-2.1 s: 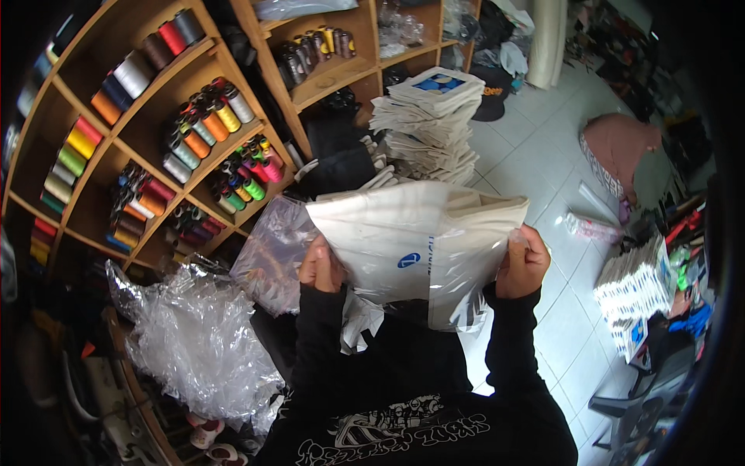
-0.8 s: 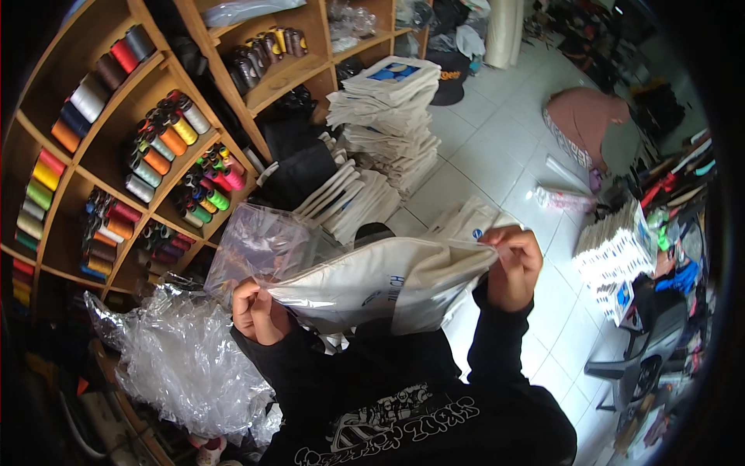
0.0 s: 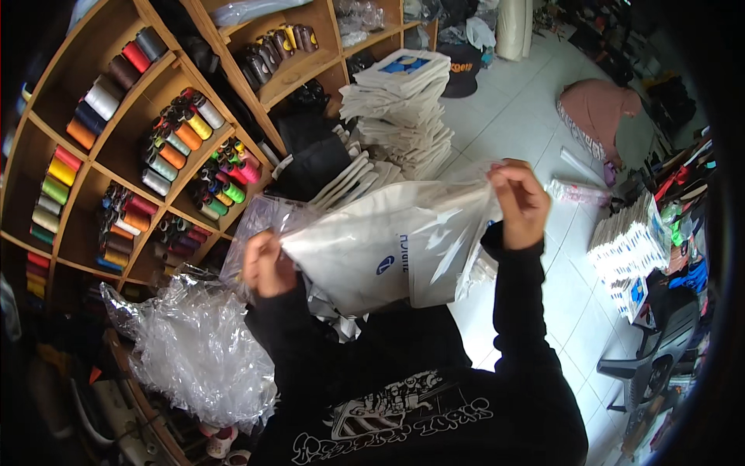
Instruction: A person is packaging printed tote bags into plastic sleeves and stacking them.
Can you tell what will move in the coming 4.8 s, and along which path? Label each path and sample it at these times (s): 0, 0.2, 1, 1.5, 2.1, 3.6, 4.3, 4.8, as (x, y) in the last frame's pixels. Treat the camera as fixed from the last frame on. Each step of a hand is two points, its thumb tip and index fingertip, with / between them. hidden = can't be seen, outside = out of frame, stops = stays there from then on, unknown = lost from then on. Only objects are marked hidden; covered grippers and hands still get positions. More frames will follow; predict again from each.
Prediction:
cream printed tote bag in clear plastic sleeve: (390, 245) (395, 187) (402, 269) (402, 269) (401, 273) (399, 254) stops
left hand: (269, 248)/(269, 238) (282, 188)/(280, 183) (332, 320)/(338, 317) (376, 318)/(364, 297) (374, 318)/(353, 293) (362, 300)/(345, 285) (444, 320)/(448, 305) (447, 313)/(450, 304)
right hand: (497, 181)/(497, 175) (507, 144)/(507, 139) (468, 315)/(467, 312) (443, 300)/(445, 292) (444, 302)/(455, 301) (451, 301)/(449, 287) (459, 310)/(454, 296) (452, 316)/(450, 295)

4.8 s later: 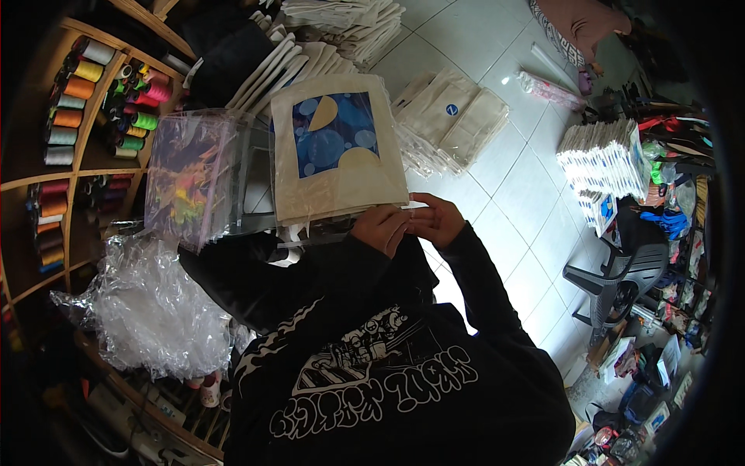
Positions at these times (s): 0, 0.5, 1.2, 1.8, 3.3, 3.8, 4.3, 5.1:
cream printed tote bag in clear plastic sleeve: (336, 146) (336, 145) (335, 146) (335, 146) (325, 149) (326, 145) (282, 136) (191, 167)
left hand: (405, 225)/(408, 215) (401, 230)/(406, 218) (398, 225)/(403, 217) (391, 226)/(396, 220) (268, 263)/(264, 266) (271, 213)/(244, 202) (251, 196)/(241, 185) (197, 213)/(174, 220)
right hand: (412, 227)/(407, 200) (412, 229)/(406, 200) (410, 217)/(404, 204) (410, 214)/(406, 203) (415, 208)/(413, 199) (415, 207)/(410, 194) (368, 162)/(368, 148) (237, 145)/(238, 126)

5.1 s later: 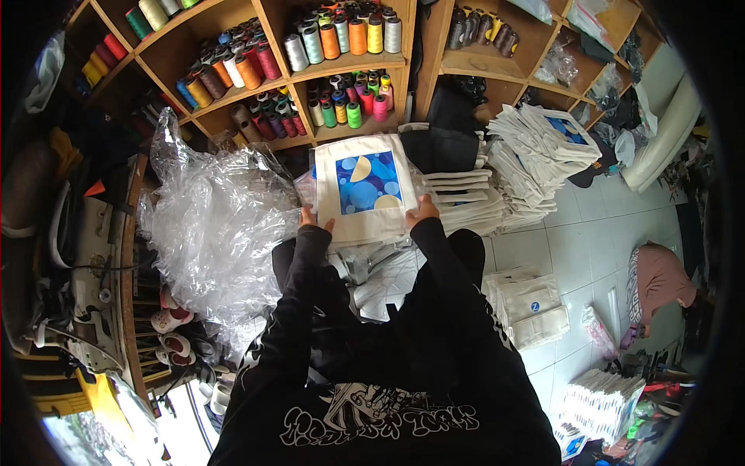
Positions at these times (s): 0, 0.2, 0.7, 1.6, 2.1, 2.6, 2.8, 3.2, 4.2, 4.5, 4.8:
left hand: (332, 220)/(309, 204) (361, 219)/(354, 193) (308, 251)/(309, 226) (314, 254)/(314, 247) (314, 256)/(314, 252) (310, 256)/(310, 251) (308, 255)/(308, 252) (303, 253)/(302, 251) (302, 252)/(302, 251) (300, 251)/(301, 250) (296, 249)/(298, 248)
right hand: (404, 210)/(415, 198) (372, 216)/(373, 191) (434, 231)/(421, 214) (424, 239)/(425, 235) (423, 241)/(424, 236) (425, 237)/(427, 233) (426, 237)/(427, 233) (425, 235)/(427, 232) (424, 241)/(423, 235) (421, 243)/(420, 238) (421, 237)/(421, 234)

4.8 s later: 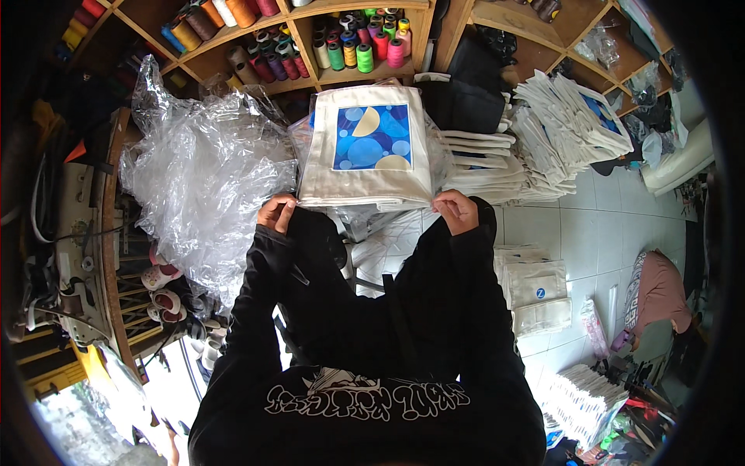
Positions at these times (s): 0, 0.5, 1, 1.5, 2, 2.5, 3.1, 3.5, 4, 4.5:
left hand: (293, 203)/(294, 202) (289, 194)/(293, 192) (291, 186)/(292, 185) (286, 185)/(288, 183) (282, 179)/(285, 178) (291, 187)/(295, 191) (305, 199)/(309, 203) stops
right hand: (437, 206)/(436, 202) (441, 190)/(441, 189) (446, 188)/(448, 184) (446, 187)/(446, 185) (451, 170)/(450, 171) (441, 174)/(444, 180) (435, 187)/(439, 194) (434, 189)/(437, 195) (438, 188)/(434, 193) (435, 189)/(429, 194)

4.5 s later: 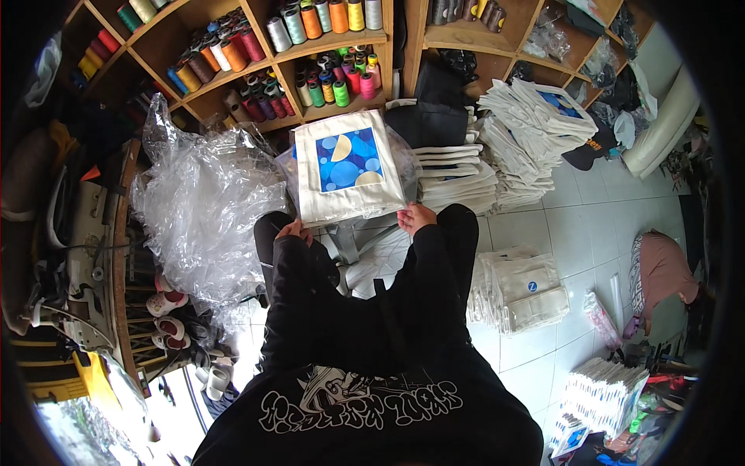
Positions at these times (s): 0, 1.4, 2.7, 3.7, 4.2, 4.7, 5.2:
cream printed tote bag in clear plastic sleeve: (346, 165) (348, 166) (355, 153) (362, 172) (352, 132) (421, 205) (421, 206)
left hand: (294, 220)/(298, 222) (311, 222)/(309, 228) (315, 190)/(304, 187) (357, 193)/(363, 194) (376, 210)/(369, 179) (405, 289)/(430, 253) (326, 212)/(328, 205)
right hand: (409, 199)/(404, 205) (395, 204)/(396, 204) (400, 205)/(395, 200) (413, 205)/(404, 192) (418, 192)/(398, 185) unknown

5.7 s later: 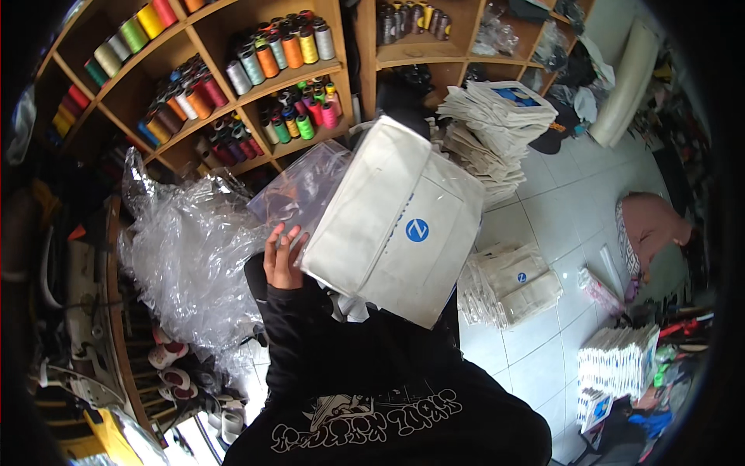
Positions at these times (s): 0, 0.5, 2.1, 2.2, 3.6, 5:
cream printed tote bag in clear plastic sleeve: (388, 230) (378, 236) (408, 226) (408, 225) (447, 222) (525, 283)
left hand: (277, 239)/(277, 227) (324, 267)/(325, 244) (302, 256)/(320, 239) (303, 256)/(320, 240) (383, 257)/(401, 255) (398, 275)/(404, 271)

